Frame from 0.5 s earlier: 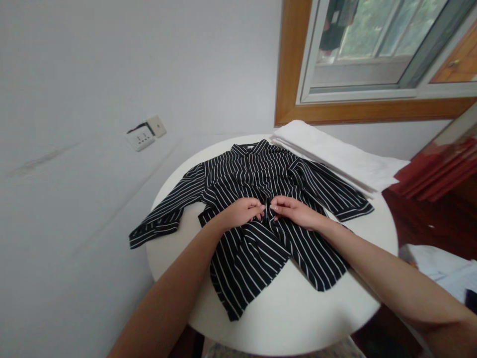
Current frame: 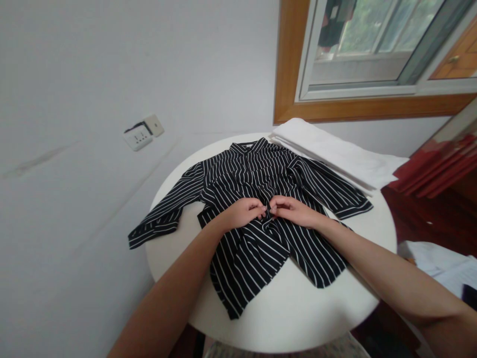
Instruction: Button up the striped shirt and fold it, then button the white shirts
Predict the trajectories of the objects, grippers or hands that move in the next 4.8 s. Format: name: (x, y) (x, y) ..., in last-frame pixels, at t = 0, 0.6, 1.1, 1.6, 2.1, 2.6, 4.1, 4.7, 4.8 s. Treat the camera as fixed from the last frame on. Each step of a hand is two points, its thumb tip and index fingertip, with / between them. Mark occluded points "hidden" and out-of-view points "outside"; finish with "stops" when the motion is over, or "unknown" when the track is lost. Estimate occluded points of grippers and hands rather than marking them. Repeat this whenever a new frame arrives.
black shirt with white stripes: (260, 201) (260, 199) (261, 200) (260, 199) (261, 198) (261, 197) (260, 200) (265, 211) (266, 214)
left hand: (266, 209)/(265, 217) (266, 210)/(265, 217) (266, 211)/(266, 217) (264, 209)/(265, 216) (269, 206)/(261, 219) (266, 203)/(259, 214) (237, 226)/(228, 223) (235, 246)/(235, 230) (256, 266)/(257, 244)
right hand: (272, 212)/(272, 214) (272, 211)/(272, 214) (271, 210)/(270, 214) (267, 214)/(271, 214) (267, 213)/(272, 215) (266, 208)/(273, 214) (287, 209)/(283, 194) (304, 242)/(294, 227) (298, 264)/(291, 241)

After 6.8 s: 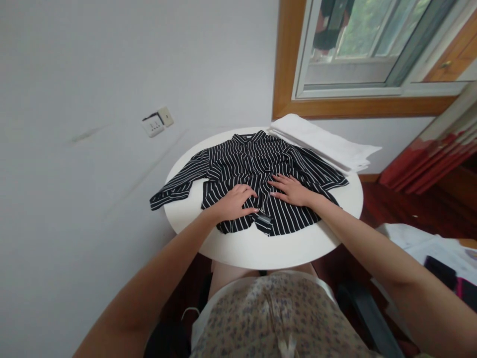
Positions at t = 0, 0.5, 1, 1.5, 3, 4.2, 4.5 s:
left hand: (258, 212)/(257, 201) (265, 206)/(261, 211) (261, 212)/(260, 211) (269, 201)/(267, 206) (266, 194)/(261, 207) (266, 199)/(267, 201) (269, 200)/(269, 202)
right hand: (273, 196)/(269, 184) (269, 210)/(270, 209) (274, 208)/(270, 209) (275, 199)/(271, 199) (268, 201)/(266, 200) (270, 199)/(265, 199) (273, 196)/(271, 207)

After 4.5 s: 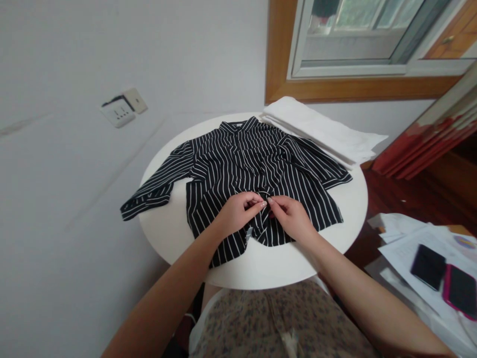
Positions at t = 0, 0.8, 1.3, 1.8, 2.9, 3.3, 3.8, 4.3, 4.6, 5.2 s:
left hand: (265, 206)/(266, 207) (261, 201)/(262, 202) (261, 201)/(262, 204) (260, 201)/(261, 206) (263, 200)/(259, 213) (262, 202)/(256, 213) (264, 201)/(261, 205) (249, 203)/(249, 200) (241, 236)/(234, 216) (211, 191)/(218, 177)
right hand: (270, 202)/(268, 214) (270, 203)/(265, 200) (269, 202)/(261, 200) (271, 197)/(266, 199) (267, 207)/(262, 207) (265, 205)/(265, 210) (270, 194)/(269, 206) (297, 200)/(293, 190) (305, 213)/(302, 199) (316, 170)/(320, 167)

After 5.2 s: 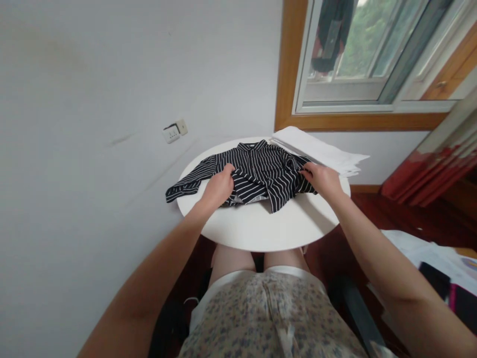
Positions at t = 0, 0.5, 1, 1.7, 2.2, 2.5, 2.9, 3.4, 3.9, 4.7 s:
black shirt with white stripes: (259, 175) (259, 172) (257, 172) (255, 172) (254, 169) (256, 177) (258, 189) (259, 196) stops
left hand: (229, 178)/(235, 171) (226, 170)/(228, 164) (240, 202)/(245, 182) (235, 175)/(235, 179) (232, 192)/(237, 178) (219, 210)/(227, 206) (217, 228)/(229, 231) (221, 256)/(223, 250) (256, 257)/(253, 238) (250, 188)/(245, 180)
right hand: (302, 172)/(306, 171) (297, 161)/(302, 162) (281, 191)/(276, 184) (280, 182)/(279, 182) (289, 171)/(287, 170) (296, 206)/(292, 205) (294, 228)/(290, 236) (299, 251)/(293, 252) (281, 241)/(279, 234) (266, 188)/(268, 179)

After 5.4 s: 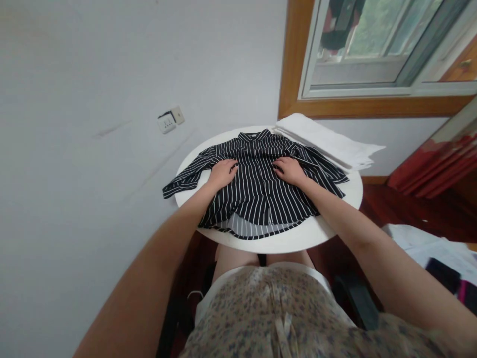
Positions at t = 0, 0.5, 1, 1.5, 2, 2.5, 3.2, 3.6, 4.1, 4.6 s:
left hand: (237, 167)/(237, 163) (230, 172)/(232, 169) (222, 189)/(225, 181) (216, 201)/(218, 188) (223, 214)/(221, 196) (248, 198)/(250, 185) (248, 193)/(252, 181) (270, 208)/(274, 191) (272, 194)/(274, 180) (272, 194)/(274, 181)
right hand: (273, 170)/(272, 165) (260, 192)/(255, 179) (244, 211)/(239, 211) (254, 207)/(246, 198) (268, 215)/(258, 196) (270, 201)/(266, 186) (298, 202)/(299, 187) (295, 205)/(295, 191) (275, 229)/(270, 220) (280, 215)/(270, 210)

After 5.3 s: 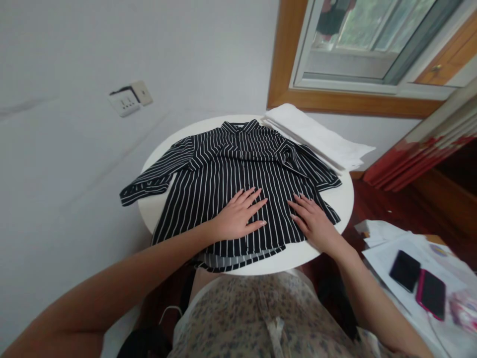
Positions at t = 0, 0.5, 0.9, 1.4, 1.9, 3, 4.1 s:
black shirt with white stripes: (244, 188) (247, 192) (247, 194) (248, 196) (251, 200) (248, 202) (257, 203)
left hand: (264, 226)/(269, 202) (264, 244)/(270, 215) (276, 264)/(280, 229) unknown
right hand: (295, 217)/(288, 203) (299, 221)/(294, 205) (302, 219)/(299, 199) (287, 209)/(287, 190) (283, 205)/(282, 187) (281, 184)/(282, 171) (270, 169)/(266, 166)

